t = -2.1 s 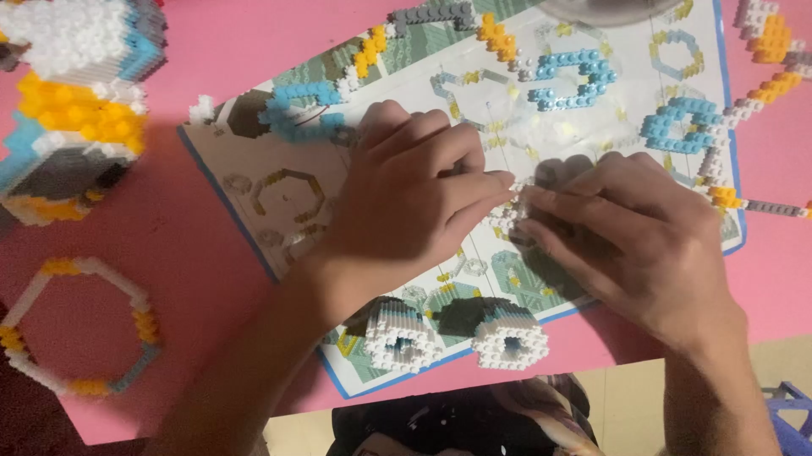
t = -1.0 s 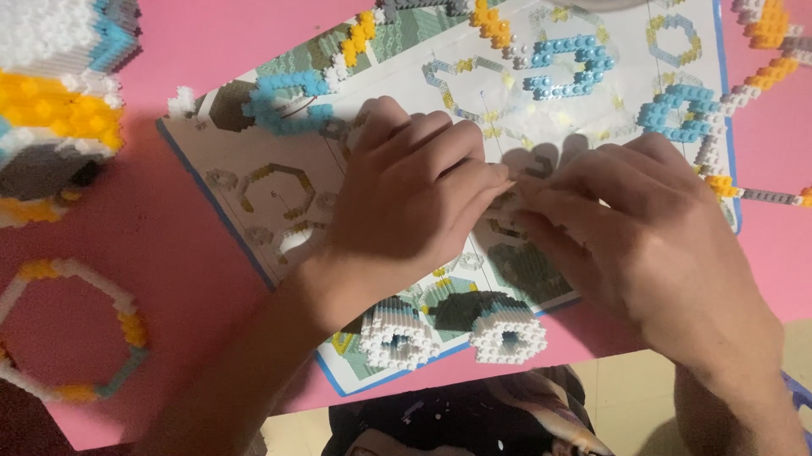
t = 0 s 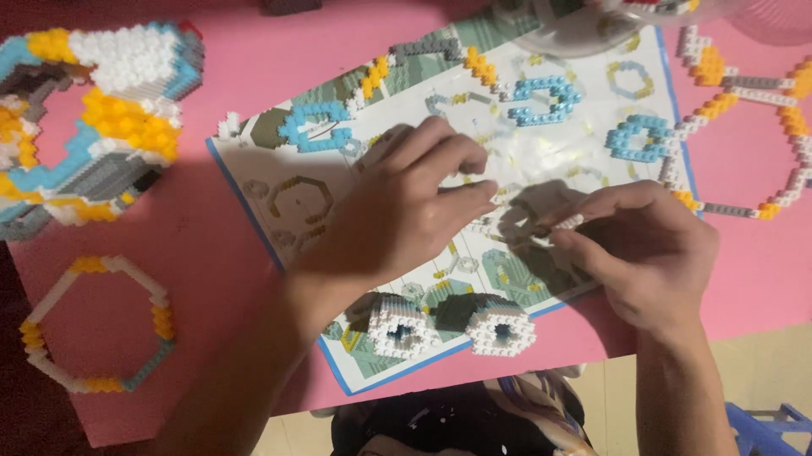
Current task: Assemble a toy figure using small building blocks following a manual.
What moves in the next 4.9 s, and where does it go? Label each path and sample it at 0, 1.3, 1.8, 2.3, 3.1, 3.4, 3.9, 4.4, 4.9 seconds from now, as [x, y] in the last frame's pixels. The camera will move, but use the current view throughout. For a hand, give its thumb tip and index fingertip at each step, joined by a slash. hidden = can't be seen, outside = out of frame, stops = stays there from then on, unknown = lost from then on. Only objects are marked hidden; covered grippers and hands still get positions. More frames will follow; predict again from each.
small flat white block ring: [488, 218] [470, 198] [478, 199] [484, 190] [439, 180] [432, 52] [328, 55] [369, 112] [385, 147]
tiny white building block: [571, 222] [544, 141] [540, 164] hidden hidden hidden hidden [479, 85] [465, 105]
left hand: [483, 190]/[490, 190] [495, 195]/[467, 162] [478, 189]/[483, 172] [447, 165]/[451, 166] [345, 86]/[369, 77] [439, 138]/[464, 138] [323, 82]/[341, 57] [351, 125]/[388, 111] [352, 134]/[404, 130]
right hand: [561, 246]/[592, 216] [547, 160]/[539, 137] [539, 183]/[534, 159] [510, 204]/[499, 194] [473, 213]/[479, 206] [435, 109]/[454, 90] [454, 93]/[463, 69] [486, 98]/[475, 83] [471, 123]/[468, 116]

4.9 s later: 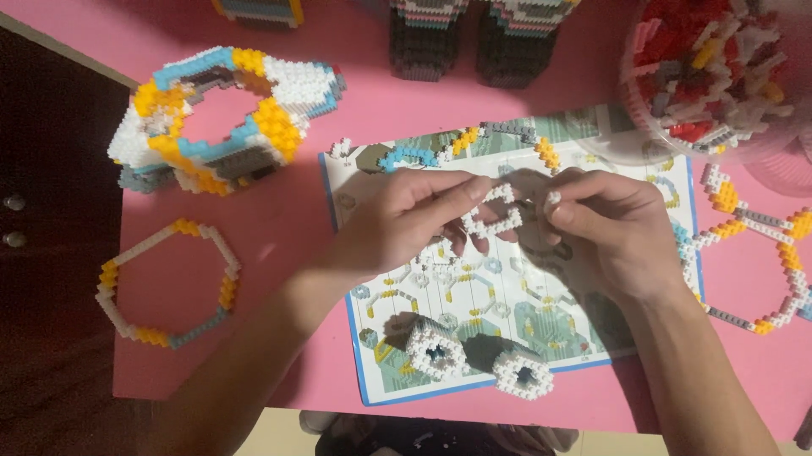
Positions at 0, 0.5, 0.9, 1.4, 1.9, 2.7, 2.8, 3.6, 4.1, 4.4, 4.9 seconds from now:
small flat white block ring: [492, 212] [496, 225] [500, 234] [501, 235] [506, 239] [509, 247] [510, 248] [510, 250] [511, 252] [507, 250] [503, 249]
tiny white building block: [553, 198] [526, 218] [525, 217] [527, 223] [529, 225] [531, 234] [531, 233] [531, 235] [530, 235] [524, 233] [520, 232]
left hand: [477, 195]/[505, 203] [492, 221]/[504, 220] [503, 223]/[504, 231] [504, 227]/[505, 229] [509, 227]/[509, 237] [512, 229]/[508, 252] [511, 228]/[509, 252] [509, 230]/[513, 252] [510, 233]/[512, 256] [505, 233]/[512, 251] [500, 233]/[501, 255]
right hand: [554, 211]/[555, 206] [536, 227]/[528, 222] [539, 226]/[533, 227] [537, 231]/[534, 236] [536, 236]/[533, 242] [538, 241]/[538, 251] [538, 241]/[536, 254] [536, 246]/[537, 254] [535, 248]/[536, 253] [528, 246]/[530, 249] [524, 243]/[524, 247]

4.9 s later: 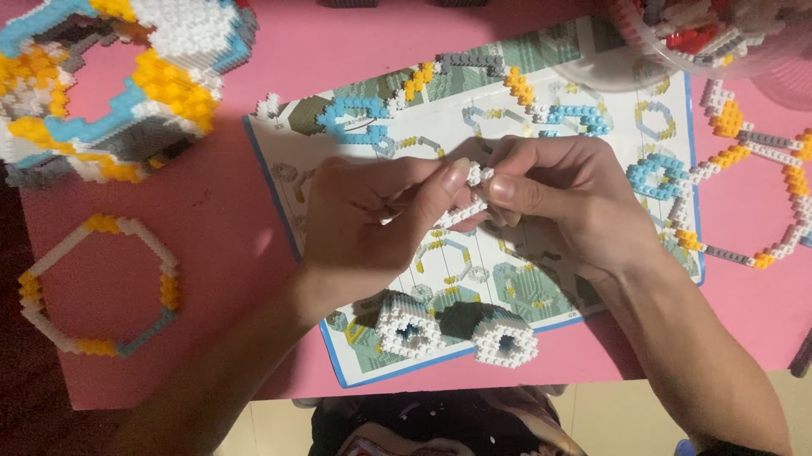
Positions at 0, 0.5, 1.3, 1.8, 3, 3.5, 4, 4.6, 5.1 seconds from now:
small flat white block ring: [467, 196] [470, 199] [465, 193] [461, 164] [468, 162] [461, 158] [456, 165] [482, 168] [520, 216]
left hand: [456, 178]/[464, 204] [458, 179]/[472, 190] [451, 175]/[462, 200] [464, 170]/[474, 158] [461, 166]/[464, 154] [474, 175]/[467, 153] [473, 162]/[471, 161] [461, 171]/[465, 143] [464, 208]/[455, 151]
right hand: [493, 186]/[493, 190] [499, 187]/[500, 197] [484, 189]/[484, 193] [487, 186]/[494, 176] [479, 169]/[487, 166] [481, 178]/[481, 172] [473, 185]/[475, 179] [502, 178]/[506, 155] [523, 233]/[548, 193]

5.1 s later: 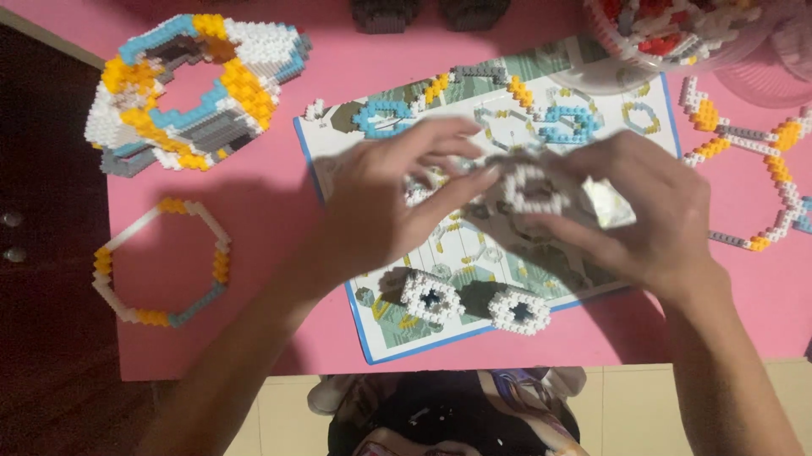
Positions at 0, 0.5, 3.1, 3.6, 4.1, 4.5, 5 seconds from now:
small flat white block ring: [533, 190] [528, 241] [528, 241] [528, 241] [528, 241] [545, 244] [538, 251]
small dark toy hammer: outside outside hidden hidden hidden [638, 311] [608, 297]
left hand: [482, 180]/[473, 128] [428, 239]/[422, 191] [407, 326]/[430, 292] [424, 350]/[435, 286] [486, 263]/[487, 216] [523, 260]/[528, 230] [525, 261]/[529, 231]
right hand: [535, 211]/[559, 171] [553, 291]/[579, 249] unknown

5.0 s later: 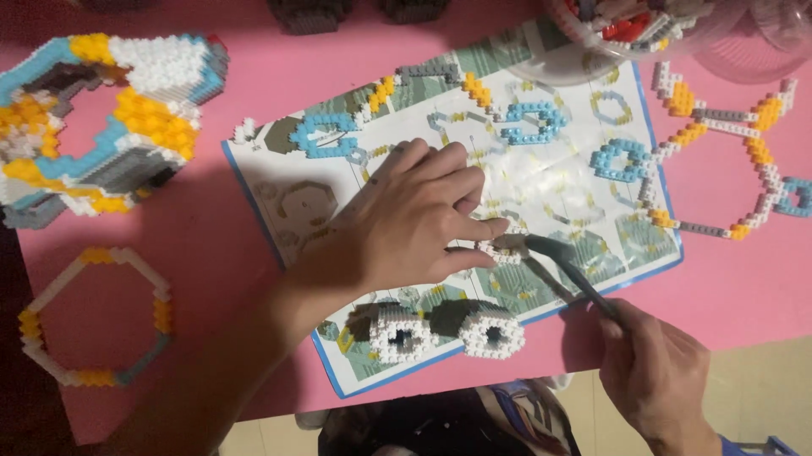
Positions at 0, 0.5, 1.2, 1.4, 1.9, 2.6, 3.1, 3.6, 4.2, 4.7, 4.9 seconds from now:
small flat white block ring: [506, 247] [504, 244] [488, 242] [490, 243] [495, 239] [484, 246] stops
small flat white block ring: [381, 231] [381, 231] [381, 231] [381, 231] [381, 231] [381, 231] [381, 231] [361, 244] [356, 233] [349, 238] [353, 242]
small dark toy hammer: [584, 281] [569, 294] [542, 261] [548, 270] [552, 295] [648, 252] [620, 255] [434, 237] [393, 251] [423, 260] [470, 243]
left hand: [494, 259]/[496, 226] [489, 257]/[498, 223] [487, 263]/[507, 182] [494, 264]/[505, 222] [485, 294]/[500, 223] [492, 270]/[499, 184] [365, 259]/[323, 210] [344, 261]/[331, 242] [338, 262]/[318, 215] [337, 261]/[330, 234] [338, 261]/[333, 229]
right hand: [617, 325]/[621, 319] [602, 322]/[616, 312] [584, 306]/[595, 293] [593, 313]/[600, 302] [590, 322]/[597, 309] [684, 299]/[675, 288] [650, 290]/[652, 274] [489, 252]/[500, 240] [453, 251]/[455, 243] [474, 258]/[476, 250] [542, 237]/[534, 237]

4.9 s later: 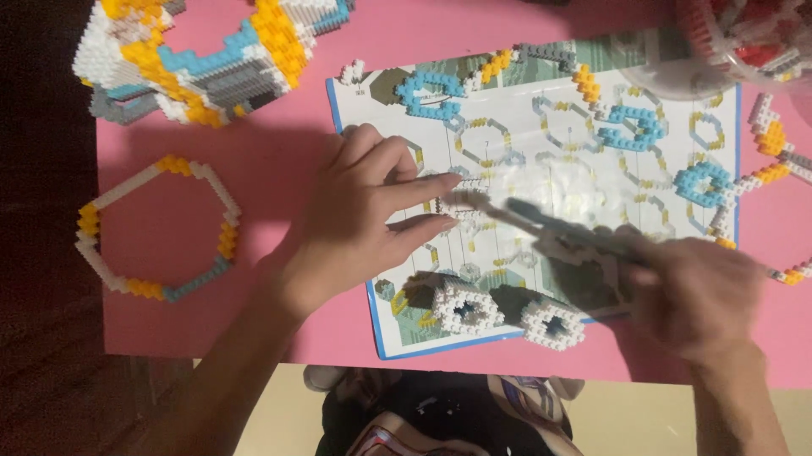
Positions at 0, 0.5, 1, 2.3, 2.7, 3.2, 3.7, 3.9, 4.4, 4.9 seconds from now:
small flat white block ring: [603, 240] [603, 240] [603, 240] [664, 287] [658, 289] [671, 432] outside outside outside outside
small flat white block ring: [462, 203] [477, 188] [494, 211] [488, 205] [483, 193] [475, 205] stops
small dark toy hammer: [577, 234] [687, 223] [700, 235] stops
left hand: [448, 219]/[456, 184] [461, 212]/[468, 173] [454, 220]/[481, 181] [468, 245]/[472, 174] [466, 241]/[474, 181] [624, 417]/[615, 424] outside outside outside [595, 444]/outside
right hand: [651, 246]/[642, 244] [718, 267]/[728, 257] [583, 283]/[633, 231] [632, 310]/[692, 290] [634, 315]/[683, 295] [599, 454]/[666, 403] outside/[670, 436] outside/[665, 435] outside/[658, 437] outside/[635, 453]

